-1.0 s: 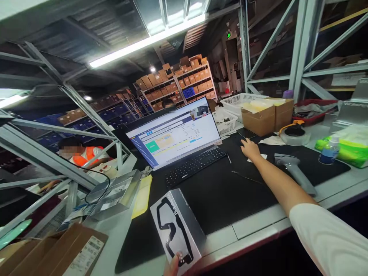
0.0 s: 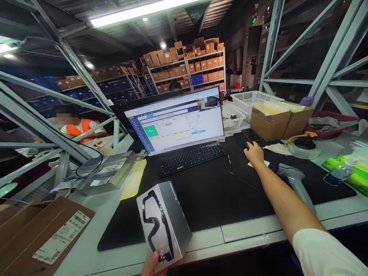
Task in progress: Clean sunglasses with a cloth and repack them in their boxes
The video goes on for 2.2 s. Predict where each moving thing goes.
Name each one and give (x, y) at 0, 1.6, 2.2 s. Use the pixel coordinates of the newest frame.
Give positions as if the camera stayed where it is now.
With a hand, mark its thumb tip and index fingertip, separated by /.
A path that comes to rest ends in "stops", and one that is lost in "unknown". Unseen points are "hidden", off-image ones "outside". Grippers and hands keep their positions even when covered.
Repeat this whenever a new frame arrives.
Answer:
left hand: (156, 248)/(161, 236) (161, 247)/(162, 239) (160, 250)/(162, 244)

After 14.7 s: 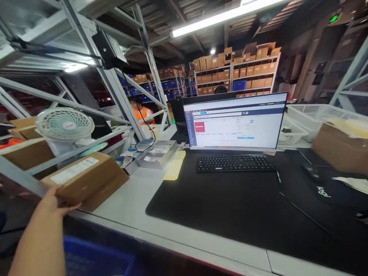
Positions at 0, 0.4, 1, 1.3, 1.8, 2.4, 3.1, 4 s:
taped cardboard parcel with shipping label: hidden (162, 184) (263, 218) (226, 189) (233, 190) (235, 193) stops

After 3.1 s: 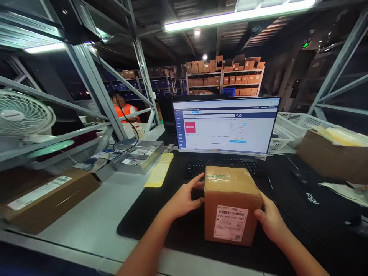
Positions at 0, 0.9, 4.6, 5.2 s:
taped cardboard parcel with shipping label: (231, 205) (230, 202) (232, 189) (206, 172)
left hand: (204, 200)/(204, 173) (205, 194)/(209, 180) unknown
right hand: (255, 211)/(242, 195) (251, 203)/(242, 193) (253, 197)/(242, 187) (250, 199)/(243, 184)

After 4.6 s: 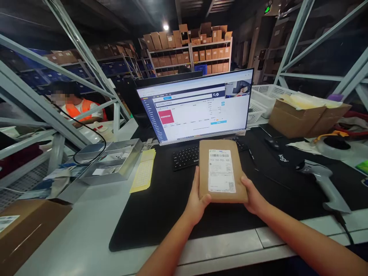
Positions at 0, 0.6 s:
taped cardboard parcel with shipping label: (221, 171) (193, 163)

